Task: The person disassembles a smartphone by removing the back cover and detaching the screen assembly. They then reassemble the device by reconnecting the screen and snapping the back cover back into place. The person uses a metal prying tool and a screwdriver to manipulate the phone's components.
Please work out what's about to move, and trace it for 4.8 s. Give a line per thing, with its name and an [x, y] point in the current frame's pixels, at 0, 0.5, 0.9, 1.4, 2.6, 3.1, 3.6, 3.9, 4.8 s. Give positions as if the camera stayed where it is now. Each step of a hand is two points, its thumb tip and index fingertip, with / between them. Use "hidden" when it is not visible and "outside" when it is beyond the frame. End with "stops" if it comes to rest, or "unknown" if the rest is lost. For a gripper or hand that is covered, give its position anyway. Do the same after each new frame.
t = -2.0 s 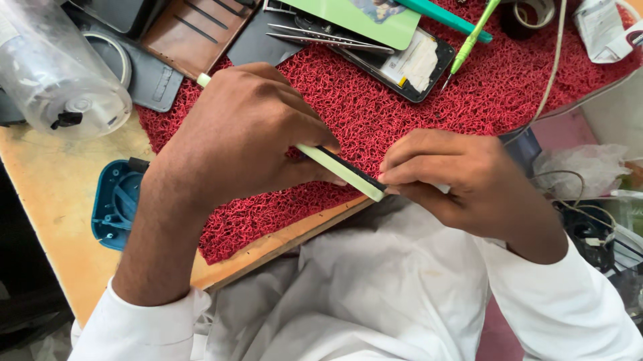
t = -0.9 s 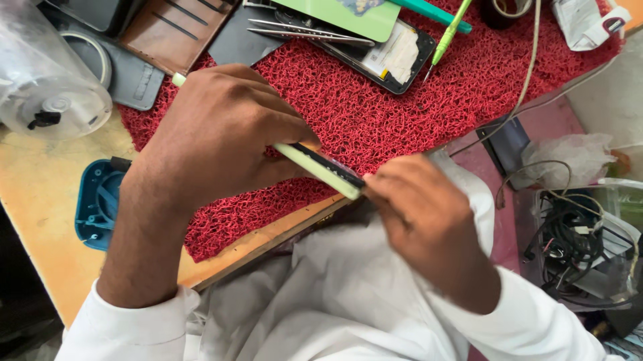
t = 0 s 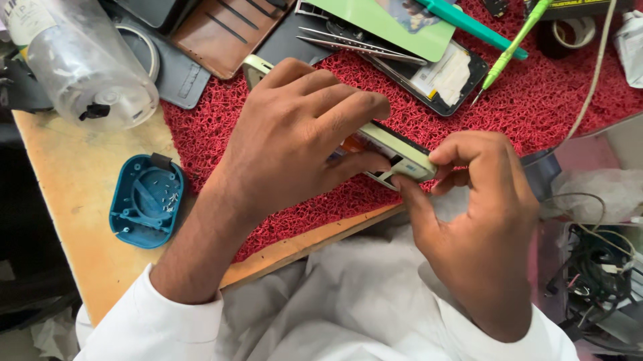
black smartphone body with exposed battery: [350, 143] [374, 134] [366, 138] [274, 203] [232, 166] [220, 173] [230, 159] [242, 152] [221, 153]
light green phone back frame: [362, 132] [358, 154] [354, 153] [287, 214] [229, 142] [222, 146] [228, 141] [239, 131] [230, 143]
left hand: [385, 162]/[379, 104] [366, 144]/[357, 123] [335, 159]/[323, 130] [265, 216]/[216, 220] [218, 138]/[169, 164] [218, 140]/[170, 169] [220, 134]/[173, 159] [231, 126]/[182, 149] [208, 135]/[161, 143]
right hand: [396, 180]/[439, 157] [411, 173]/[428, 172] [391, 172]/[458, 159] [331, 212]/[342, 172] [260, 122]/[239, 61] [238, 136]/[196, 62] [267, 129]/[235, 59] [276, 119]/[263, 56] [250, 157]/[261, 28]

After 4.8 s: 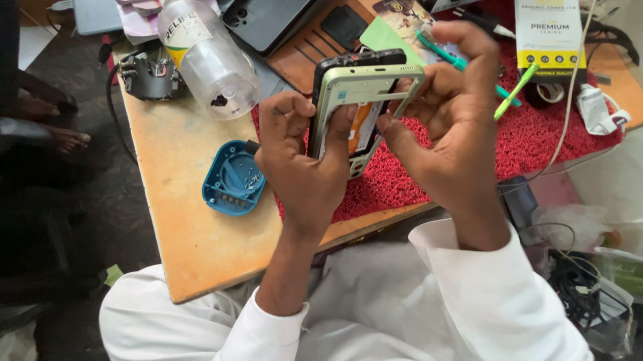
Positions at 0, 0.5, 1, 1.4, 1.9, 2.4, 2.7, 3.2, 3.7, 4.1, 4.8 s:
black smartphone body with exposed battery: [360, 118] [356, 126] [351, 121] [343, 111] [314, 124] [311, 146] [328, 149] [348, 191] [343, 188] stops
light green phone back frame: [362, 115] [358, 126] [347, 126] [346, 134] [413, 90] [394, 107] stops
small black phone speaker cover: hidden hidden hidden [337, 49] [292, 61] [269, 97] [281, 143] [297, 202] stops
left hand: [347, 108]/[311, 109] [344, 112]/[307, 112] [340, 111]/[300, 98] [336, 132]/[317, 61] [289, 106]/[283, 64] [264, 128]/[281, 102] [285, 175]/[271, 136] [317, 249]/[281, 206] [306, 236]/[295, 214] [315, 229]/[302, 217] [320, 238]/[320, 218]
right hand: [376, 125]/[435, 41] [367, 172]/[401, 109] [361, 183]/[380, 146] [381, 162]/[369, 159] [424, 123]/[405, 127] [364, 179]/[381, 136] [372, 176]/[363, 153] [407, 201]/[383, 189] [395, 210]/[375, 188] [355, 223]/[357, 211] [353, 224]/[350, 217]

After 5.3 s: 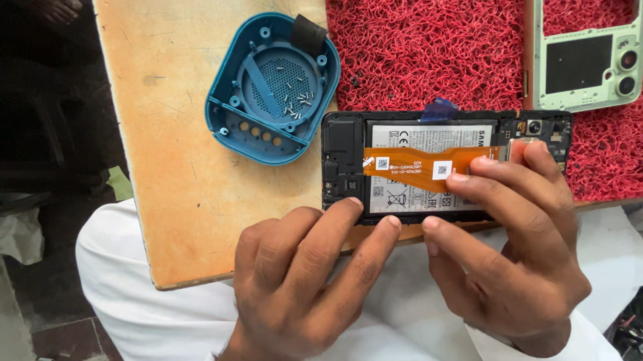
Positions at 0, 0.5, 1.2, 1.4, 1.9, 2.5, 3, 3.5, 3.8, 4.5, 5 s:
black smartphone body with exposed battery: [444, 167] [446, 167] [455, 167] [458, 164] [455, 168] [451, 169] [447, 168] [459, 166] [439, 159] [435, 164] [459, 145]
small black phone speaker cover: [343, 162] [346, 163] [354, 162] [358, 161] [356, 162] [346, 163] [341, 163] [353, 163] [334, 153] [338, 136] [361, 116]
left hand: [380, 246]/[390, 217] [354, 246]/[363, 216] [345, 236]/[346, 209] [347, 249]/[361, 210] [348, 250]/[362, 212] [349, 224]/[384, 215] [343, 223]/[385, 217] [350, 245]/[363, 213] [383, 238]/[401, 212] [394, 237]/[411, 212] [399, 229]/[429, 191]
right hand: [430, 231]/[427, 225] [419, 232]/[423, 221] [403, 245]/[405, 227] [395, 252]/[400, 222] [424, 262]/[430, 224] [460, 241]/[476, 217] [421, 243]/[431, 226] [429, 235]/[437, 225] [418, 241]/[422, 216] [638, 177]/outside [640, 176]/outside

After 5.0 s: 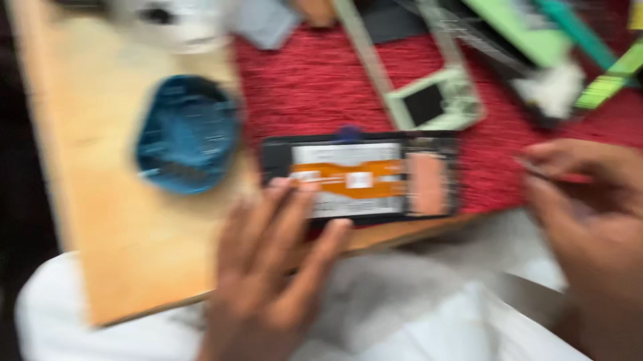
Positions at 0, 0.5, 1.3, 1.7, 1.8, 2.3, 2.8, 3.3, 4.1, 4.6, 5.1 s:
flat metal prying blade: [528, 165] [400, 231] [363, 226] [361, 227] [360, 228] [347, 227] [337, 225] [323, 225] [422, 218] [429, 217] [519, 127]
small black phone speaker cover: [275, 165] [285, 171] [288, 171] [287, 171] [287, 171] [286, 169] [276, 158] [272, 155] [281, 164] [280, 165] [281, 175]
left hand: [325, 258]/[340, 221] [330, 261]/[339, 226] [329, 257]/[332, 225] [328, 260]/[331, 224] [328, 261]/[331, 225] [329, 253]/[310, 199] [309, 240]/[261, 173] [306, 237]/[255, 172] [322, 246]/[320, 226] [321, 245]/[314, 227] [309, 248]/[289, 214]
right hand: [522, 182]/[531, 180] [427, 239]/[429, 222] [386, 225]/[391, 215] [386, 226]/[391, 218] [386, 227]/[390, 217] [376, 227]/[372, 216] [367, 224]/[358, 207] [359, 225]/[345, 210] [441, 218]/[441, 203] [446, 219]/[445, 202] [526, 149]/[538, 125]

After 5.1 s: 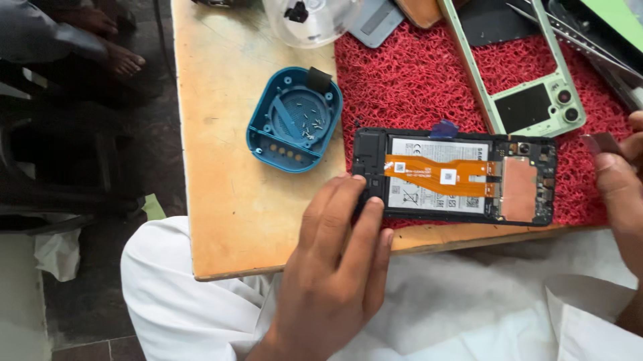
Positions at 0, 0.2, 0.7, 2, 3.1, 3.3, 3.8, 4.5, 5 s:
black smartphone body with exposed battery: [453, 176] [455, 175] [454, 172] [442, 153] [423, 148] [425, 147] [430, 145] [432, 153] [429, 157]
flat metal prying blade: [601, 145] [589, 144] [587, 177] [515, 227] [442, 222] [439, 222] [441, 228] [441, 232] [433, 268]
small black phone speaker cover: [370, 164] [370, 163] [371, 160] hidden [389, 211] [387, 211] [389, 208] [395, 212] [388, 215]
left hand: [387, 234]/[374, 201] [388, 234]/[374, 202] [384, 232]/[361, 175] [462, 230]/[410, 148] [409, 249]/[400, 223] [408, 247]/[400, 222] [409, 245]/[403, 223] [385, 239]/[382, 209] [374, 217]/[372, 197]
right hand: [605, 170]/[622, 146] [591, 167]/[608, 146] [589, 199]/[595, 188] [505, 235]/[530, 197] [454, 225]/[446, 204] [451, 233]/[447, 209] [453, 229]/[442, 210] [448, 237]/[447, 211] [436, 267]/[420, 225]

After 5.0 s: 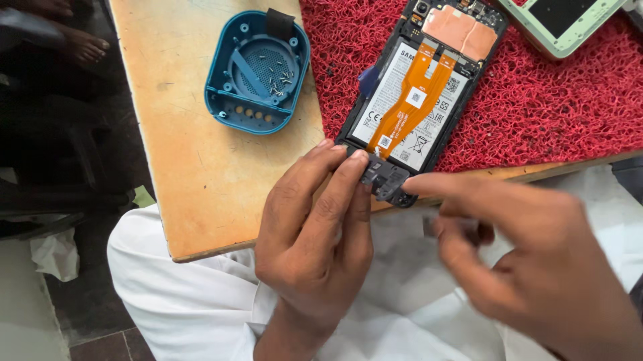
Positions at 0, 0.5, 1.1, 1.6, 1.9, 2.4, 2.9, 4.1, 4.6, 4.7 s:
black smartphone body with exposed battery: [417, 98] [416, 97] [416, 102] [419, 91] [417, 88] [423, 87] [420, 89] [426, 89] stops
flat metal prying blade: [432, 227] hidden hidden [540, 110] [515, 96] stops
left hand: [362, 178]/[356, 153] [356, 177]/[350, 152] [362, 187]/[357, 161] [381, 212]/[365, 166] [385, 206]/[351, 160] [357, 190]/[322, 133] [353, 180]/[341, 141] [349, 186]/[359, 112] [345, 186]/[355, 151] [339, 198]/[355, 156]
right hand: [437, 226]/[416, 182] [430, 241]/[403, 183] [445, 245]/[420, 179] [537, 112]/[545, 72] [486, 156]/[507, 115] [398, 211]/[416, 172] [423, 193]/[427, 175] [422, 190]/[435, 173] stops

